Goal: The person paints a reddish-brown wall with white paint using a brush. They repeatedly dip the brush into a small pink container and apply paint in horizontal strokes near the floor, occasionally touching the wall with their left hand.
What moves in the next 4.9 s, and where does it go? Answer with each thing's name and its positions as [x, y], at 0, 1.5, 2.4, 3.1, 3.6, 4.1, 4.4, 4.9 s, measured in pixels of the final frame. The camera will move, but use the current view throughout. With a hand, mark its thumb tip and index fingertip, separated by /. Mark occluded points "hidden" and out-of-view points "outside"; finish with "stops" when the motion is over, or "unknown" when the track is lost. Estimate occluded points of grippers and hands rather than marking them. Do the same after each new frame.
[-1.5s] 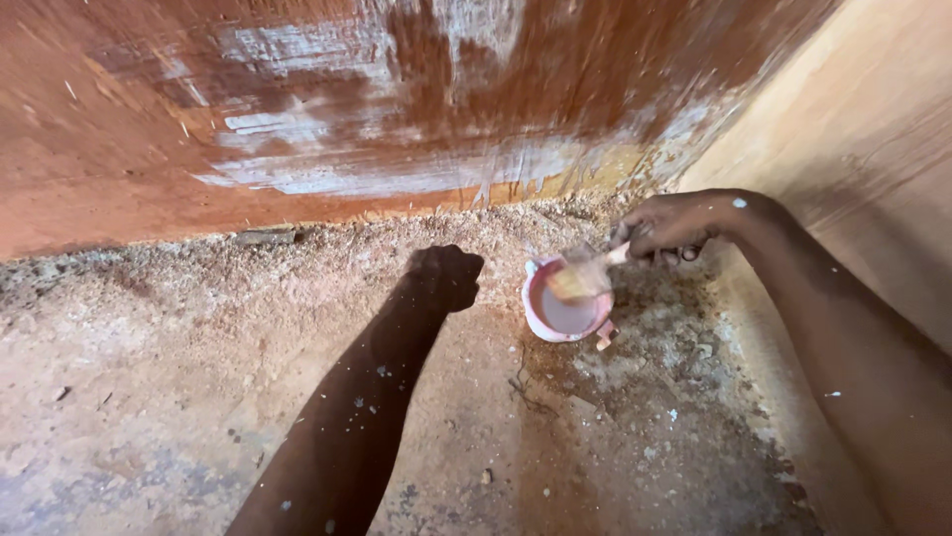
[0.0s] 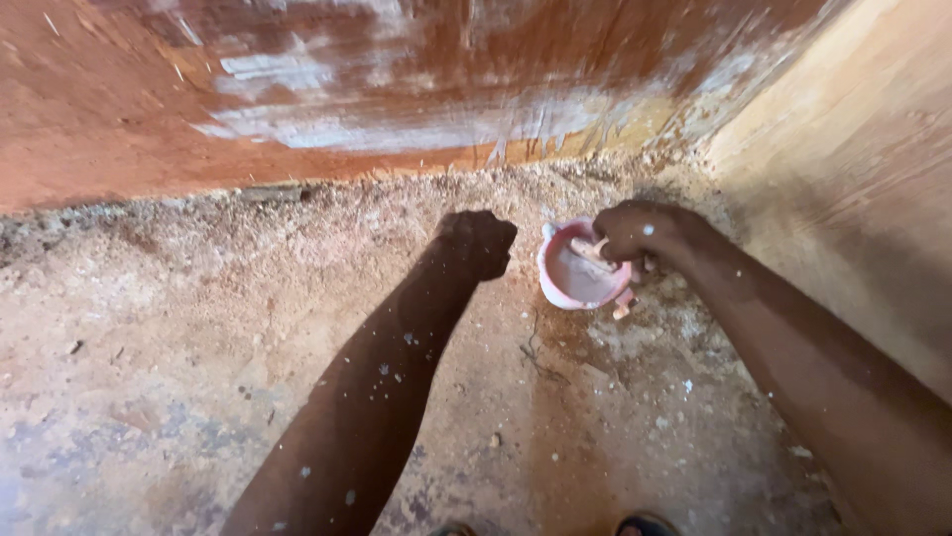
wooden-handled paintbrush: [592, 255] [587, 264] [588, 144] [520, 165] [468, 173] [283, 207] [515, 176] [267, 190]
left hand: [501, 253]/[499, 246] [498, 248]/[500, 245] [574, 207]/[564, 220] [535, 183]/[532, 196] [470, 208]/[456, 198] [314, 231]/[289, 220] [502, 213]/[507, 202] [301, 220]/[298, 205]
right hand: [610, 258]/[606, 245] [614, 249]/[605, 243] [630, 146]/[633, 151] [538, 189]/[525, 208] [618, 143]/[615, 146] [619, 174]/[614, 173] [619, 171]/[617, 164] [619, 168]/[622, 167]

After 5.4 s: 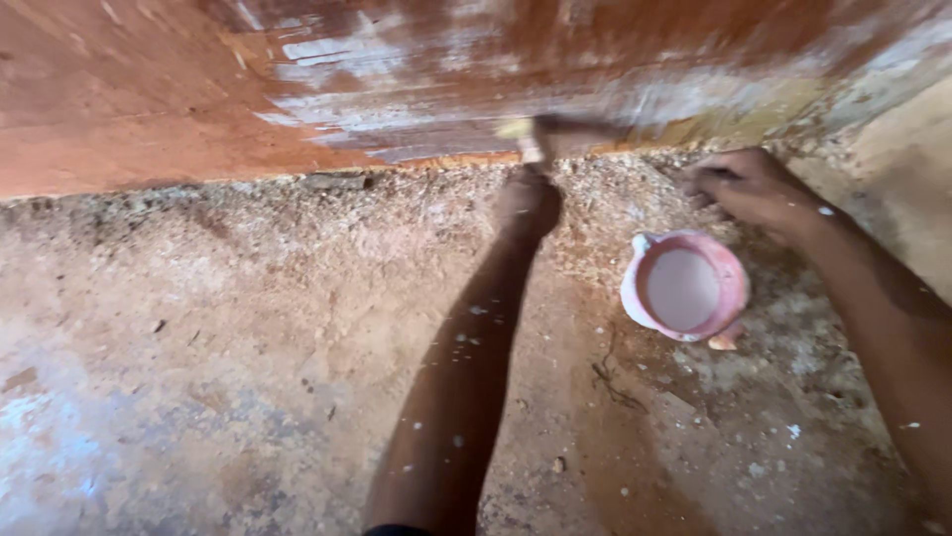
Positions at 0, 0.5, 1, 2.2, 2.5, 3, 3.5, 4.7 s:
wooden-handled paintbrush: [530, 146] [688, 140] [757, 128] [885, 130] [641, 93] [665, 160] [698, 263] [673, 261]
left hand: [539, 180]/[534, 179] [696, 190]/[696, 193] [530, 199]/[532, 201] [527, 213]/[528, 210] [525, 204]/[529, 192] [508, 221]/[508, 206] [517, 223]/[513, 208] [533, 227]/[527, 215]
right hand: [688, 175]/[683, 179] [695, 169]/[685, 193] [760, 168]/[754, 172] [859, 164]/[842, 179] [656, 135]/[642, 143] [700, 176]/[717, 190] [762, 268]/[729, 250] [702, 274]/[686, 254]

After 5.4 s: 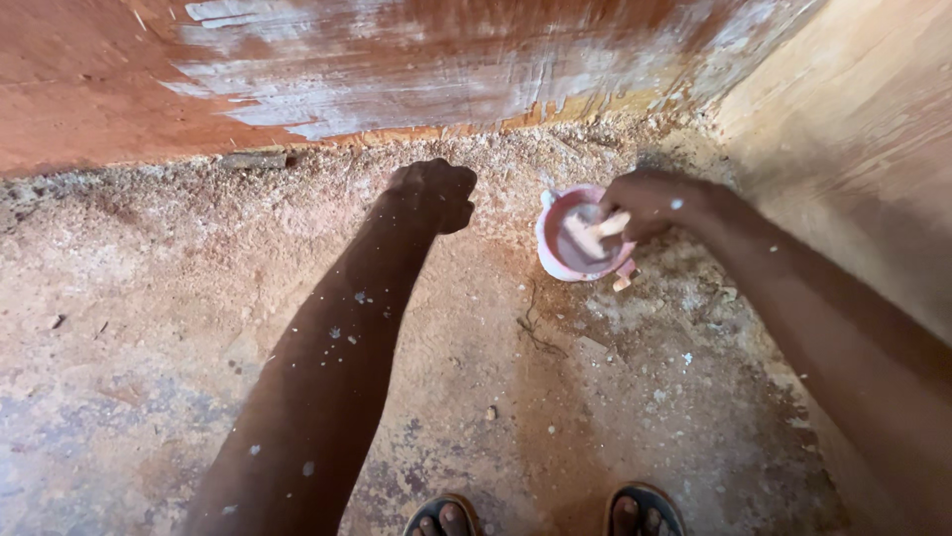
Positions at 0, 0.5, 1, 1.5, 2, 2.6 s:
wooden-handled paintbrush: [593, 234] [627, 206] [644, 130] [582, 128] [549, 141] [707, 124]
left hand: [472, 207]/[463, 195] [467, 204]/[462, 191] [498, 194]/[482, 196] [537, 153]/[523, 167] [459, 197]/[455, 187] [491, 186]/[488, 171]
right hand: [619, 243]/[602, 226] [692, 187]/[652, 176] [691, 139]/[673, 117] [610, 138]/[614, 130] [595, 167]/[584, 147] [696, 155]/[701, 145]

